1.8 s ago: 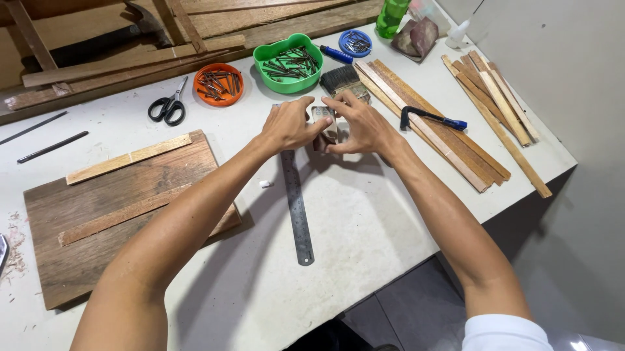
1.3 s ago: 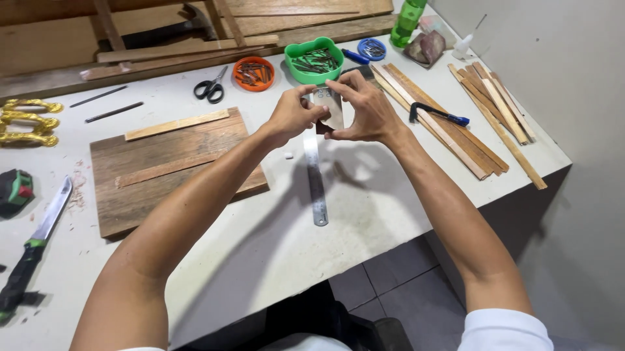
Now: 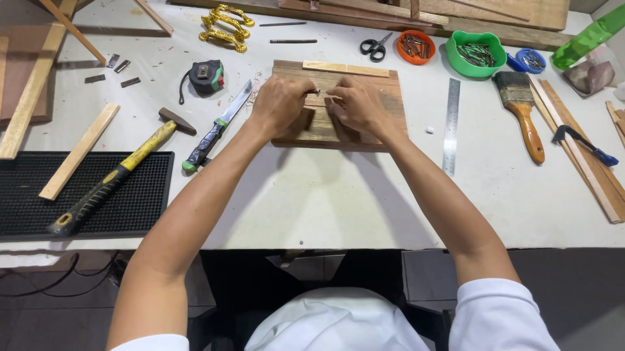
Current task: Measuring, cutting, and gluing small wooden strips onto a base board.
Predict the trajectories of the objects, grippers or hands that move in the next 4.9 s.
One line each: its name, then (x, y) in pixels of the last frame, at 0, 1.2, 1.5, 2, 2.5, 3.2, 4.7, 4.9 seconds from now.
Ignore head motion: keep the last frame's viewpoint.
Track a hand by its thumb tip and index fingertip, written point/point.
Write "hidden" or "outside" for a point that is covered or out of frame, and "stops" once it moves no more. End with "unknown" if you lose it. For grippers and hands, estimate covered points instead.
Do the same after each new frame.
folded sandpaper piece: (314, 96) (289, 105) (294, 99) (289, 105) (290, 105) (295, 98) (304, 100) (304, 100)
left hand: (304, 89)/(311, 90) (278, 111)/(288, 108) (292, 101)/(298, 101) (283, 112)/(291, 112) (287, 112)/(295, 108) (292, 108)/(298, 105) (302, 114)/(310, 108) (302, 113)/(306, 111)
right hand: (332, 107)/(330, 94) (308, 104)/(310, 102) (306, 106)/(309, 100) (309, 105)/(311, 102) (312, 104)/(310, 100) (313, 106)/(309, 90) (325, 103)/(318, 93) (352, 111)/(351, 104)

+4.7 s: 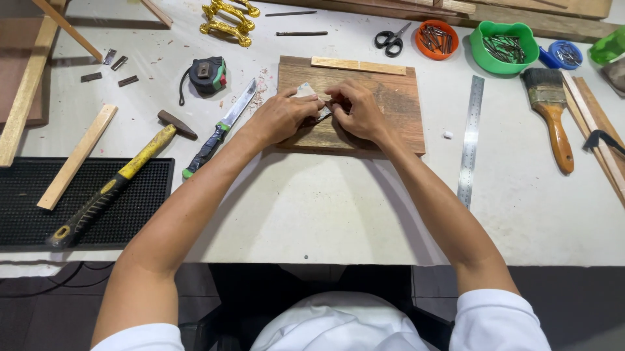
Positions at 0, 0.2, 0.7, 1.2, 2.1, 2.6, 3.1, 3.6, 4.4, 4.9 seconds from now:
folded sandpaper piece: (311, 103) (312, 103) (358, 104) (345, 106) (346, 111) (371, 107) (318, 110) (299, 114) (280, 118) (290, 108)
thin reddish-brown wooden strip: (333, 105) (336, 106) (349, 111) (357, 110) (358, 112) (341, 115) (342, 112) (320, 111) (294, 109) (297, 114)
left hand: (310, 118)/(318, 112) (309, 117)/(314, 114) (349, 114)/(361, 114) (344, 123)/(352, 113) (343, 123)/(355, 117) (368, 123)/(377, 116) (314, 122)/(327, 114) (298, 115)/(304, 115) (267, 116)/(275, 110) (294, 120)/(294, 116)
right hand: (335, 105)/(327, 94) (366, 114)/(365, 106) (382, 114)/(380, 101) (393, 115)/(382, 107) (392, 116)/(384, 101) (389, 117)/(378, 100) (382, 115)/(378, 108) (336, 116)/(332, 108) (300, 116)/(304, 100) (303, 141)/(300, 96)

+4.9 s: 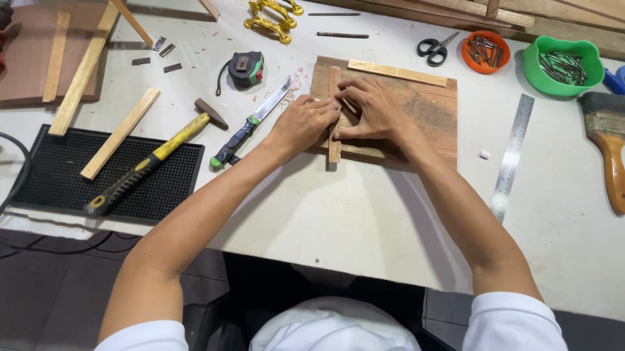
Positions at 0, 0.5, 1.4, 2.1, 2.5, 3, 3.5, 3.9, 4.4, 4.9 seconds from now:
folded sandpaper piece: (328, 107) (331, 77) (327, 82) (324, 106) (319, 116) (330, 74) (322, 99) (317, 120) (327, 71) (323, 100)
left hand: (330, 120)/(331, 116) (328, 79)/(339, 74) (327, 89)/(326, 91) (330, 109)/(329, 110) (329, 126)/(325, 123) (332, 76)/(330, 75) (323, 98)/(328, 99) (321, 125)/(321, 125) (326, 68)/(324, 74) (327, 101)/(327, 102)
right hand: (336, 142)/(339, 95) (335, 146)/(345, 72) (334, 146)/(344, 79) (333, 142)/(343, 81) (331, 139)/(338, 80) (331, 144)/(346, 73) (333, 142)/(340, 76) (331, 141)/(336, 84) (330, 143)/(341, 81) (332, 143)/(341, 81)

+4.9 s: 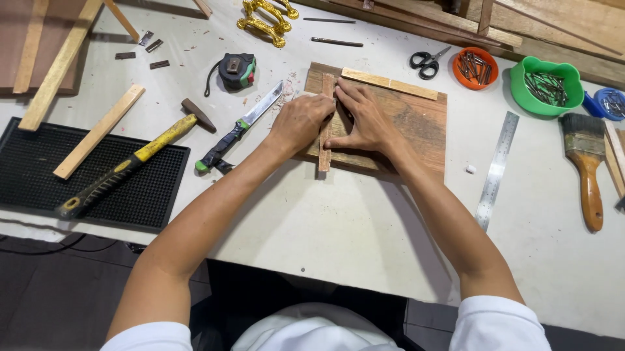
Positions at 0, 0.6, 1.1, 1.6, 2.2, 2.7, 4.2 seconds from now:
folded sandpaper piece: (322, 107) (323, 96) (328, 79) (310, 131) (322, 80) (322, 96) (314, 108)
left hand: (326, 109)/(326, 109) (323, 99)/(324, 100) (329, 77)/(326, 81) (320, 141)/(318, 143) (320, 84)/(322, 86) (325, 99)/(329, 97) (323, 119)/(328, 113)
right hand: (328, 151)/(340, 89) (325, 149)/(338, 85) (327, 148)/(344, 81) (326, 152)/(331, 90) (328, 154)/(338, 83) (328, 153)/(336, 83) (323, 149)/(326, 90)

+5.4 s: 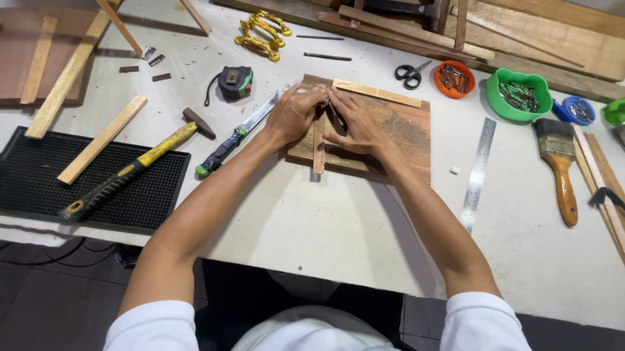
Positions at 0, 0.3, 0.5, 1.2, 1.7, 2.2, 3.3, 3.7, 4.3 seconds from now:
folded sandpaper piece: (320, 100) (340, 97) (372, 112) (509, 166) (507, 162) (497, 161) (515, 170) stops
thin reddish-brown wooden strip: (319, 132) (333, 126) (333, 126) (333, 126) (333, 126) (333, 126) (333, 126) (331, 127) (323, 126)
left hand: (317, 106)/(326, 95) (331, 101)/(344, 93) (369, 108)/(382, 102) (523, 159)/(523, 150) (519, 152)/(521, 147) (504, 154)/(500, 152) (354, 138)/(348, 138) (322, 133)/(314, 130) (311, 134)/(311, 133)
right hand: (323, 139)/(330, 92) (347, 128)/(353, 92) (383, 131)/(392, 102) (533, 179)/(550, 155) (529, 167)/(543, 145) (501, 173)/(513, 161) (377, 150)/(374, 126) (338, 134)/(331, 123) (339, 127)/(315, 120)

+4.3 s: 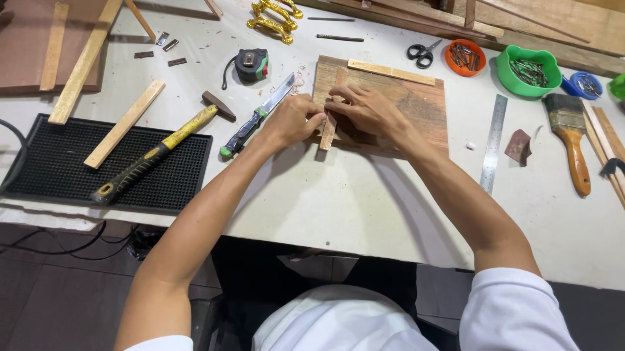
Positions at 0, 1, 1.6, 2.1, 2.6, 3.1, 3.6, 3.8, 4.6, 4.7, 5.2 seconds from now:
thin reddish-brown wooden strip: (333, 109) (356, 103) (347, 90) (355, 88) (358, 88) (356, 93) stops
knife with green and black handle: (260, 113) (260, 113) (260, 113) (260, 113) (260, 113) (260, 113) (260, 113) (260, 113) (259, 103) (264, 97) (285, 109)
left hand: (323, 117)/(323, 116) (344, 103)/(341, 99) (329, 87)/(330, 85) (327, 82)/(323, 76) (324, 85)/(322, 75) (308, 87)/(301, 88) (246, 100)/(238, 103) (237, 103)/(230, 106) (249, 117)/(246, 100) (258, 112)/(253, 84) (289, 110)/(285, 94)
right hand: (347, 111)/(324, 104) (374, 106)/(365, 102) (363, 95)/(361, 89) (363, 97)/(365, 86) (362, 95)/(360, 86) (358, 101)/(364, 95) (277, 112)/(279, 103) (264, 112)/(254, 100) (264, 107)/(252, 96) (270, 100)/(260, 91) (317, 96)/(321, 80)

